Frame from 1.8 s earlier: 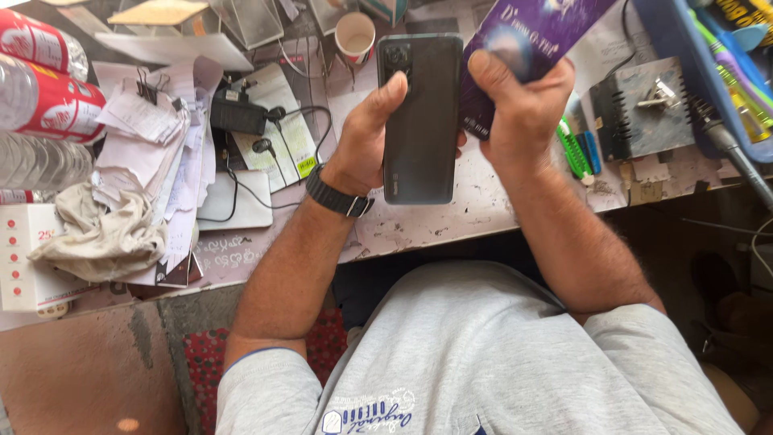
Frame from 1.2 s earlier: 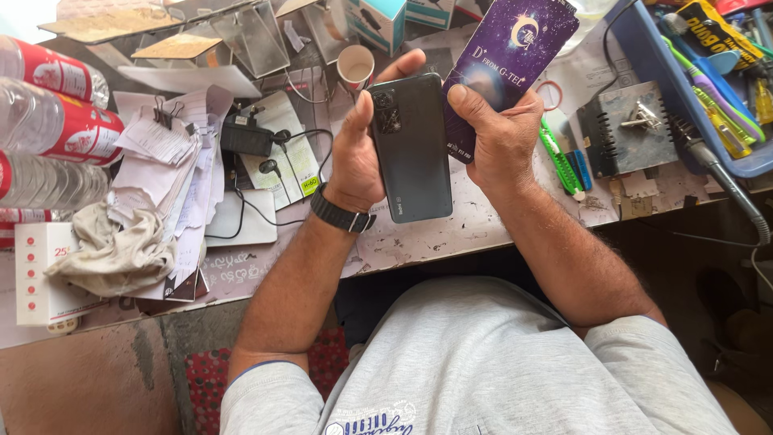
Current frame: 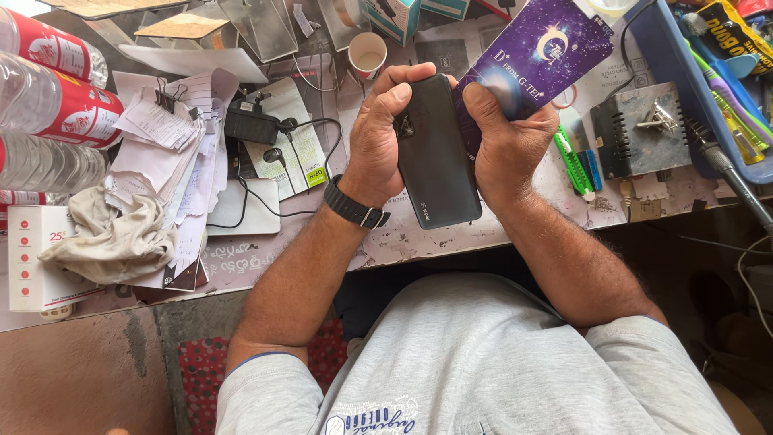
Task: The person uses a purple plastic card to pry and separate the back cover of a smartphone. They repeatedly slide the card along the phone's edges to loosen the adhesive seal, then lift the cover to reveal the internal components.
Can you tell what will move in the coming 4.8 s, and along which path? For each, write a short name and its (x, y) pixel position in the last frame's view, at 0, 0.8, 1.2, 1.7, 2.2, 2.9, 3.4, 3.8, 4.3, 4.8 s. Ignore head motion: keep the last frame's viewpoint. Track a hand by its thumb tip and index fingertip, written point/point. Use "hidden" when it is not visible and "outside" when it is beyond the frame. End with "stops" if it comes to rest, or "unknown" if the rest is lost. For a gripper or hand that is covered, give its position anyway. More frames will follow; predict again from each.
dark gray smartphone: (435, 151) (424, 148) (415, 136) (421, 139) (408, 144) (420, 143) (419, 143) (417, 145) stops
purple plastic card: (524, 73) (511, 56) (497, 39) (509, 44) (497, 45) (514, 56) (516, 58) (515, 54) (504, 47) (512, 52)
left hand: (403, 90)/(427, 72) (391, 82)/(416, 69) (380, 68)/(401, 60) (393, 74)/(409, 64) (401, 77)/(414, 72) (402, 77)/(415, 67) (404, 80)/(415, 67) (404, 81)/(415, 69) stops
right hand: (470, 88)/(480, 91) (452, 91)/(465, 77) (432, 75)/(443, 62) (444, 73)/(456, 75) (442, 82)/(456, 73) (447, 79)/(461, 83) stops

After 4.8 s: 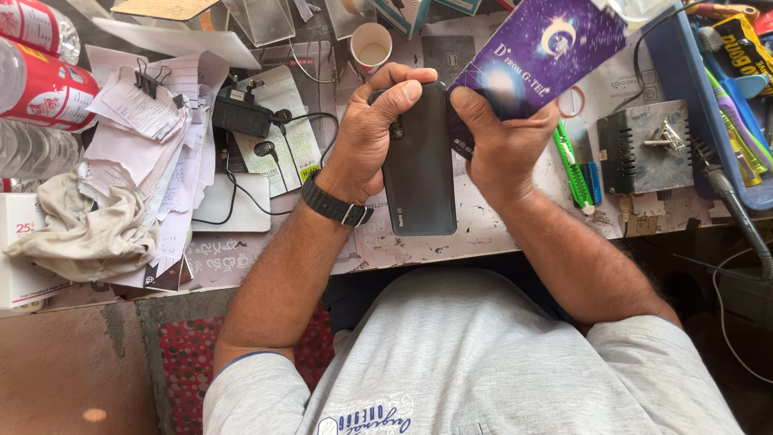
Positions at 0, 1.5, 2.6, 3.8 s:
dark gray smartphone: (418, 158) (410, 164) (436, 186) (427, 181)
purple plastic card: (531, 66) (527, 63) (495, 56) (495, 62)
left hand: (414, 88)/(428, 79) (413, 97)/(428, 88) (447, 116)/(462, 126) (391, 98)/(469, 120)
right hand: (457, 93)/(474, 94) (452, 98)/(470, 103) (453, 103)/(468, 99) (459, 109)/(474, 92)

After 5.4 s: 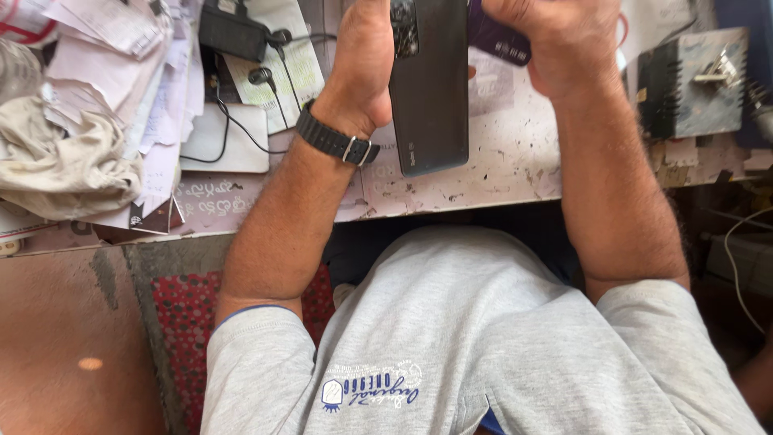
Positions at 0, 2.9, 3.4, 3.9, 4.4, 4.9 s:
dark gray smartphone: (430, 79) hidden (396, 38) (397, 41) (401, 46) (394, 34)
purple plastic card: (513, 14) (505, 74) (491, 74) (483, 78) (482, 79) (493, 72)
right hand: (496, 6)/outside (496, 90)/(486, 78) (487, 90)/(477, 87) (488, 91)/(478, 96) (476, 96)/(468, 86) (482, 86)/(478, 81)

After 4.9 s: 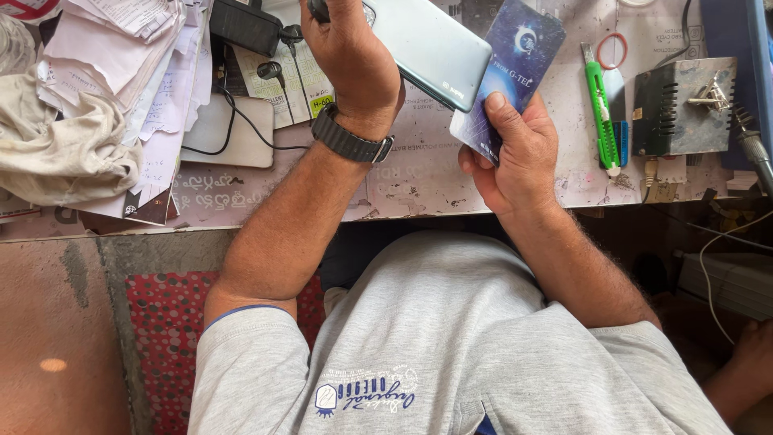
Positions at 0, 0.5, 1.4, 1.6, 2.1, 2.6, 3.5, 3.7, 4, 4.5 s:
dark gray smartphone: (413, 36) (415, 41) (406, 37) (405, 38) (406, 35) (408, 33) (408, 29) (407, 30) (407, 28) (430, 17)
left hand: outside/(361, 8) outside outside outside outside (355, 4)/outside (359, 1)/outside (359, 3)/outside outside outside
right hand: (497, 92)/(491, 88) (493, 87)/(488, 75) (497, 88)/(492, 80) (496, 89)/(493, 79) (491, 86)/(490, 77) (491, 87)/(489, 80) (484, 93)/(481, 81) (481, 93)/(480, 80) (482, 95)/(487, 62) (527, 75)/(515, 67)

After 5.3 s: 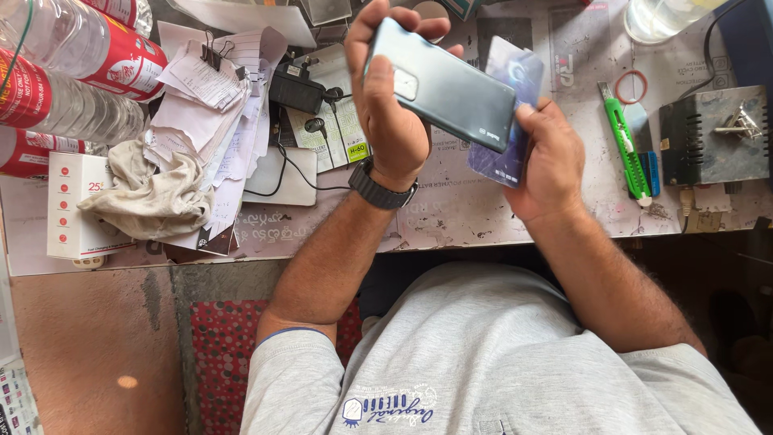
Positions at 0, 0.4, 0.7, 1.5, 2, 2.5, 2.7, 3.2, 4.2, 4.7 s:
dark gray smartphone: (440, 86) (443, 66) (524, 83) (514, 111) (514, 116) (516, 126) (517, 128) (516, 125) (527, 139) (528, 127)
purple plastic card: (510, 109) (519, 76) (617, 70) (598, 51) (591, 70) (584, 85) (579, 86) (574, 85) (571, 105) (579, 90)
left hand: (382, 63)/(388, 13) (366, 76)/(376, 9) (396, 32)/(505, 31) (475, 82)/(535, 111) (465, 79)/(533, 115) (480, 84)/(537, 124) (487, 91)/(533, 135) (487, 89)/(532, 129) (501, 103)/(536, 158) (499, 96)/(542, 133)
right hand: (530, 105)/(515, 99) (533, 106)/(525, 103) (644, 56)/(636, 52) (608, 65)/(605, 61) (615, 116)/(611, 105) (609, 119)/(607, 111) (601, 118)/(604, 112) (600, 112)/(601, 107) (603, 133)/(609, 127) (603, 120)/(603, 117)

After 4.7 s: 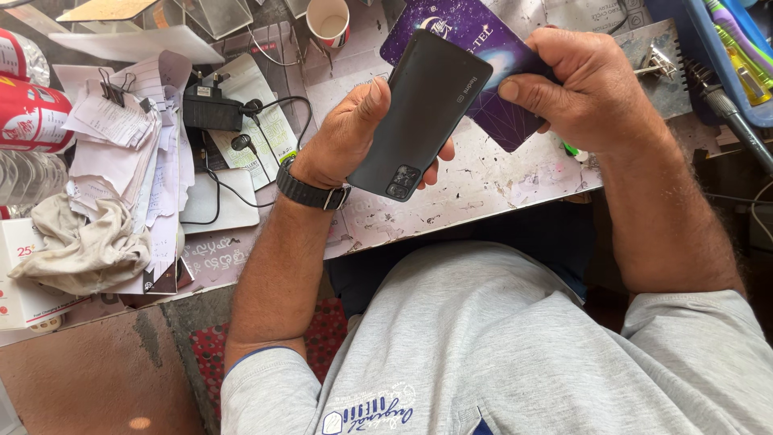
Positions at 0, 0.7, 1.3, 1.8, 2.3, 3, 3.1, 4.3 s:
dark gray smartphone: (420, 115) (409, 121) (410, 155) (418, 39) (368, 61) (372, 69) (376, 70) (436, 106)
purple plastic card: (476, 63) (470, 75) (493, 126) (491, 85) (425, 136) (436, 147) (439, 140) (520, 113)
left hand: (376, 92)/(443, 116) (353, 78)/(441, 114) (328, 89)/(450, 137) (336, 44)/(376, 34) (342, 60)/(351, 27) (360, 80)/(347, 18) (362, 78)/(345, 19) (398, 95)/(413, 83)
right hand: (504, 90)/(506, 85) (498, 97)/(491, 99) (480, 129)/(472, 100) (471, 81)/(490, 59) (410, 155)/(424, 119) (428, 159)/(449, 152) (433, 156)/(454, 150) (500, 77)/(493, 72)

